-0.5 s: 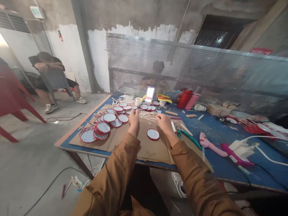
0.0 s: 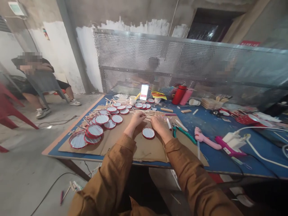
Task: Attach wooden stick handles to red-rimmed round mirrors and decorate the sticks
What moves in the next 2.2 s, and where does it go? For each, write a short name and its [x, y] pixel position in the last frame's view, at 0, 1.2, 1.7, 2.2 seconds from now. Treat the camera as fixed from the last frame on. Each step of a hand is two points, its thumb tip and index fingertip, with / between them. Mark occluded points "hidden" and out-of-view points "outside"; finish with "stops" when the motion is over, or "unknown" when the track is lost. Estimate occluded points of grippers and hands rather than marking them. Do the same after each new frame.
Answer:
wooden stick handle: [146, 116] [143, 117] [140, 115] [140, 114]
right hand: [153, 119]/[151, 120] [158, 114]/[155, 114] [209, 142]/[205, 140] [204, 137]/[207, 136]

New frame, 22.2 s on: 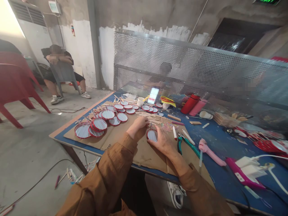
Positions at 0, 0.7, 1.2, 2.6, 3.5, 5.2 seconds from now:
red-rimmed round mirror: [152, 136] [152, 135] [152, 136] [152, 136] [154, 135] [143, 105]
left hand: [148, 123]/[148, 126] [148, 123]/[148, 126] [148, 125]/[148, 126] [148, 124]/[148, 126] [147, 114]/[146, 118] [148, 113]/[146, 119]
right hand: [149, 139]/[153, 125] [149, 139]/[153, 124] [149, 139]/[154, 124] [149, 139]/[154, 124] [151, 138]/[155, 124] [140, 103]/[141, 100]

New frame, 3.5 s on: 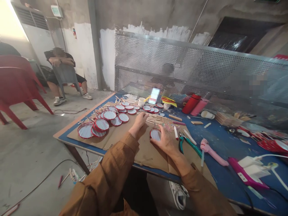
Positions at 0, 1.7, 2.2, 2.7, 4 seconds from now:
red-rimmed round mirror: [155, 135] [144, 105] [148, 107] stops
left hand: [148, 114]/[147, 118] [149, 113]/[147, 119] [155, 114]/[151, 121] [153, 114]/[151, 121] [149, 121]/[150, 121]
right hand: [152, 138]/[156, 124] [141, 103]/[142, 101] [148, 119]/[145, 117] [148, 116]/[148, 116] [151, 117]/[150, 118]

